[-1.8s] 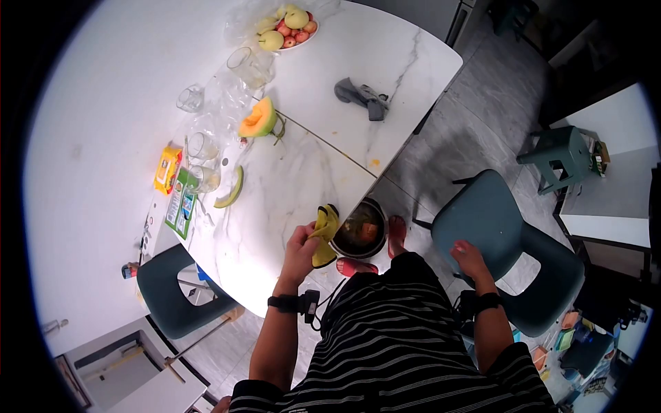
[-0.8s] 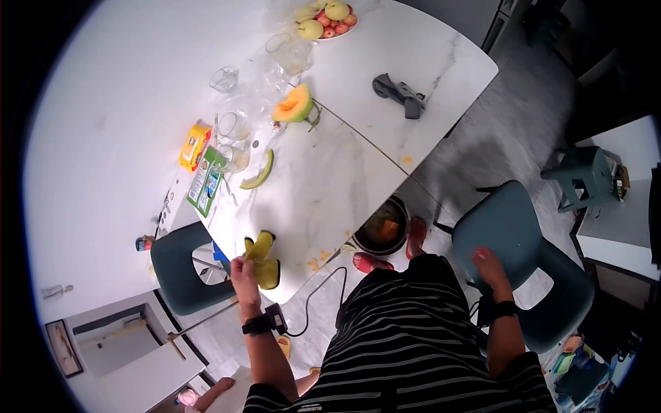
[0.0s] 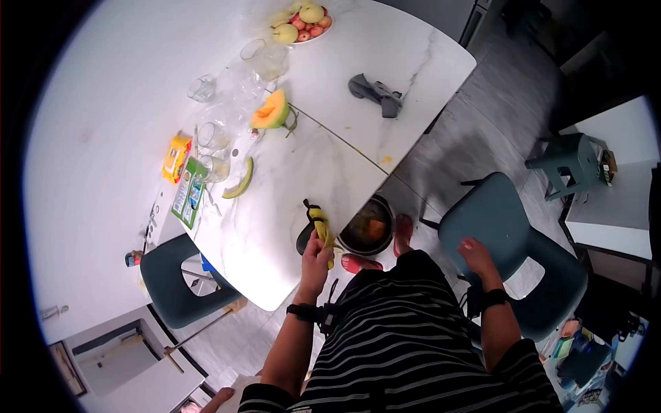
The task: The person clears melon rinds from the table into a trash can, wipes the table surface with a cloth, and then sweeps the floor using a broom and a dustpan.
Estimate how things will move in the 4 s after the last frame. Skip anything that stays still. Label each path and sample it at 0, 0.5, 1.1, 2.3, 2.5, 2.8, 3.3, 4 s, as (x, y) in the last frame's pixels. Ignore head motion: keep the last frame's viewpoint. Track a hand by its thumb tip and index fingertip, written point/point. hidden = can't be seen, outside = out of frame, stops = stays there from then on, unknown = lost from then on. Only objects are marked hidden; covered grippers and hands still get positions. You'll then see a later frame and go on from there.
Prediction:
yellow cloth with dark trim: (316, 227) (323, 237) (329, 219) (267, 294) (271, 289) (278, 285) (333, 221) (344, 198)
left hand: (329, 249)/(327, 252) (300, 248)/(299, 247) (339, 246)/(337, 242) (258, 303)/(251, 297) (284, 307)/(261, 290) (286, 298)/(271, 281) (339, 240)/(332, 214) (337, 194)/(335, 188)
right hand: (459, 247)/(463, 240) (463, 250)/(467, 244) (460, 245)/(464, 239) (449, 236)/(453, 228) (448, 234)/(452, 226) (452, 233)/(456, 225) (470, 231)/(474, 229) (394, 193)/(389, 160)

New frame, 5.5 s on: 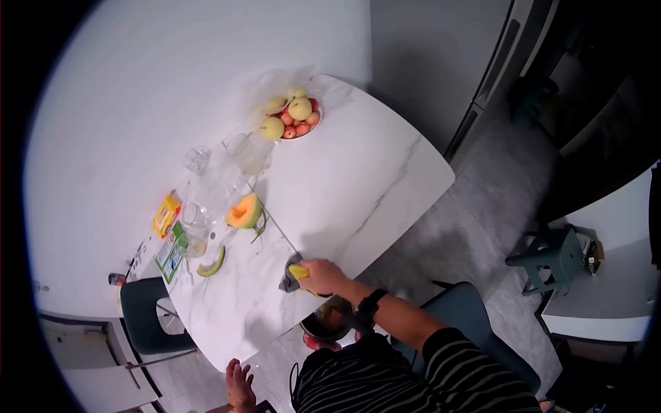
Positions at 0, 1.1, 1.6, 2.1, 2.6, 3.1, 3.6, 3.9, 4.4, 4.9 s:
yellow cloth with dark trim: (303, 276) (279, 316) (280, 233) (308, 265) (331, 288) (277, 326) (319, 285) (268, 333) (343, 289) (248, 341)
gray cloth: (290, 276) (276, 324) (275, 221) (301, 254) (324, 282) (259, 327) (311, 272) (248, 336) (342, 263) (241, 337)
left hand: (235, 367)/(233, 360) (210, 360)/(210, 352) (200, 382)/(200, 377) (203, 377)/(206, 372) (197, 366)/(199, 361) (200, 374)/(203, 369) (200, 377)/(202, 371) (200, 371)/(202, 365) (202, 382)/(204, 376) (207, 371)/(205, 365)
right hand: (303, 281)/(302, 266) (277, 323)/(279, 307) (276, 246)/(277, 227) (305, 274)/(301, 260) (324, 293)/(329, 281) (275, 337)/(266, 330) (314, 298)/(310, 286) (267, 348)/(255, 342) (333, 285)/(339, 274) (250, 350)/(242, 342)

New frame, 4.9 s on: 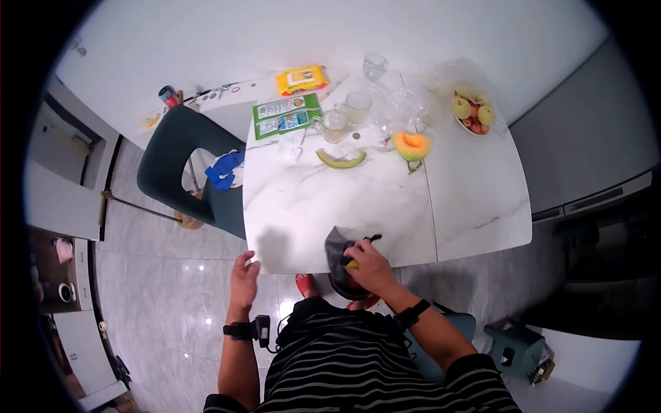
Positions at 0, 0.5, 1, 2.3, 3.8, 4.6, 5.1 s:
yellow cloth with dark trim: (357, 258) (310, 233) (292, 183) (362, 242) (376, 247) (385, 233) (408, 234)
gray cloth: (339, 249) (282, 226) (259, 177) (346, 221) hidden (370, 216) (398, 213)
green plastic packet: (287, 116) (287, 116) (287, 116) (253, 113) (337, 220) (336, 267) (345, 295)
left hand: (259, 265)/(254, 255) (270, 265)/(260, 246) (231, 260)/(223, 245) (243, 141)/(244, 140) (282, 253)/(286, 237) (285, 289)/(292, 275) (320, 306)/(323, 300)
right hand: (350, 269)/(349, 256) (298, 252)/(292, 234) (275, 197)/(268, 180) (345, 250)/(351, 227) (370, 262)/(379, 233) (380, 254)/(388, 228) (401, 249)/(411, 227)

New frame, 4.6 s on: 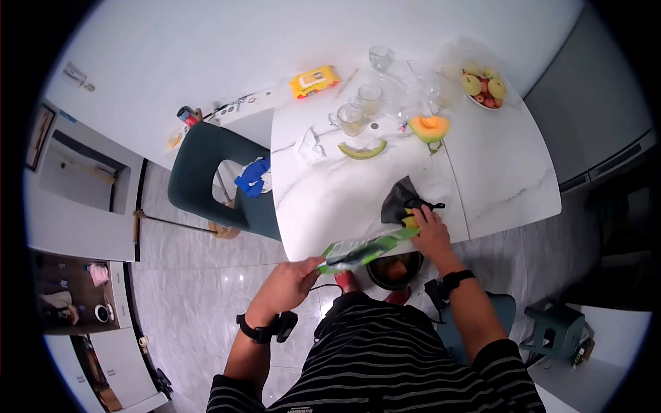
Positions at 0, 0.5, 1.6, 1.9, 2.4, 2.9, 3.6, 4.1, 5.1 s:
yellow cloth with dark trim: (414, 216) (436, 214) (436, 216) (414, 230) (272, 226) (221, 244) (217, 261) (229, 233) (236, 241)
gray cloth: (398, 200) (423, 195) (423, 197) (408, 209) (286, 232) (232, 242) (229, 259) (239, 237) (252, 252)
green plastic packet: (367, 250) (379, 283) (404, 265) stops
melon rind: (362, 154) (362, 154) (362, 154) (362, 154) (362, 154) (362, 154) (362, 154) (362, 154) (368, 223)
crumpled white tissue: (312, 147) (312, 147) (312, 147) (312, 147) (312, 147) (308, 152) (316, 159) (322, 165) (355, 228)
left hand: (318, 274)/(324, 260) (357, 295)/(360, 289) (283, 358)/(279, 354) (268, 301)/(262, 293) (273, 227)/(279, 220) (221, 240)/(225, 235) (218, 253)/(224, 254) (230, 229)/(234, 227) (239, 244)/(242, 235)
right hand: (412, 237)/(416, 211) (431, 230)/(438, 207) (433, 230)/(439, 211) (412, 239)/(415, 222) (268, 219)/(274, 224) (283, 166)/(294, 145) (276, 126)/(292, 109) (305, 184)/(315, 165) (361, 233)/(360, 228)

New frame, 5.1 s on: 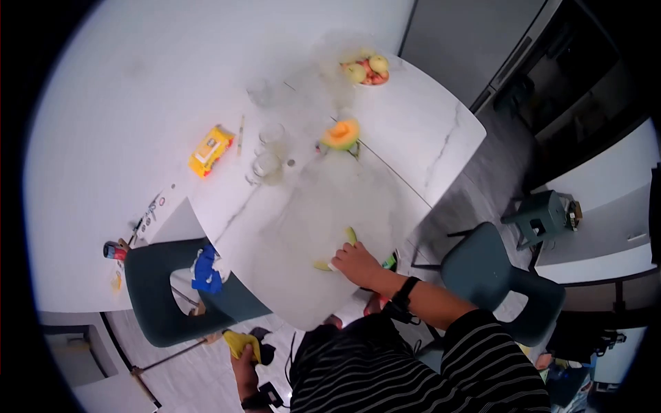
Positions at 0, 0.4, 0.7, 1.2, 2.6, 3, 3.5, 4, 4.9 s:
yellow cloth with dark trim: (243, 346) (266, 329) (275, 326) (264, 292) (242, 222) (249, 232) (256, 228) (249, 234) (328, 230)
gray cloth: (263, 346) (290, 334) (299, 331) (243, 275) (228, 199) (236, 203) (238, 205) (237, 200) (338, 200)
melon rind: (343, 254) (391, 296) hidden hidden hidden hidden hidden hidden hidden
crumpled white tissue: (334, 265) (397, 297) (393, 266) hidden hidden hidden hidden hidden hidden
clear glass mug: (266, 168) (266, 168) (266, 168) (266, 168) (266, 168) (266, 168) (260, 162) (247, 149) (247, 149)
left hand: (249, 348)/(244, 338) (274, 331)/(270, 323) (285, 329)/(281, 319) (279, 298)/(258, 281) (244, 367)/(232, 360) (236, 360)/(225, 353) (236, 357)/(225, 350) (242, 363)/(231, 357) (265, 358)/(251, 351)
right hand: (344, 267)/(340, 264) (402, 302)/(401, 295) (402, 284)/(402, 274) (416, 294)/(416, 285) (232, 224)/(233, 201) (237, 220)/(247, 209) (259, 193)/(263, 183) (234, 232)/(229, 212) (327, 232)/(327, 215)

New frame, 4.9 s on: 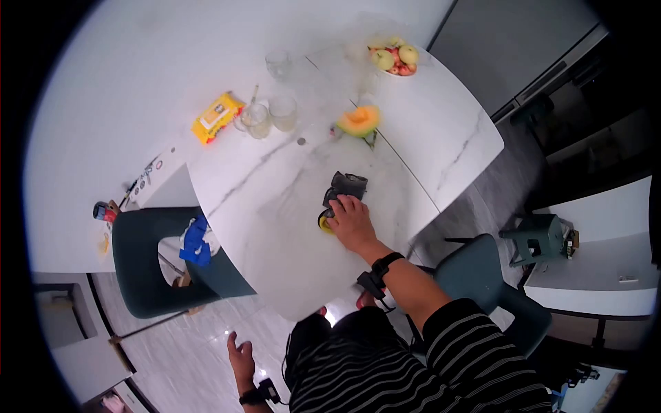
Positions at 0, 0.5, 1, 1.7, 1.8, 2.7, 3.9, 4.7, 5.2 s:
yellow cloth with dark trim: (330, 219) (387, 258) (366, 193) (429, 183) (422, 182) (358, 262) (401, 254) (365, 244) (349, 250)
gray cloth: (346, 189) (397, 234) (372, 176) (440, 167) (432, 169) (360, 247) (394, 244) (368, 228) (347, 231)
left hand: (247, 343)/(233, 333) (262, 339)/(247, 326) (273, 351)/(257, 340) (274, 340)/(259, 327) (274, 344)/(259, 332) (276, 341)/(261, 328) (265, 353)/(251, 343) (237, 331)/(228, 318) (283, 301)/(271, 281)
right hand: (330, 222)/(333, 204) (391, 250)/(392, 237) (373, 196)/(376, 182) (431, 180)/(436, 170) (424, 187)/(430, 175) (374, 262)/(372, 254) (409, 251)/(403, 247) (369, 256)/(366, 242) (366, 247)/(359, 236)

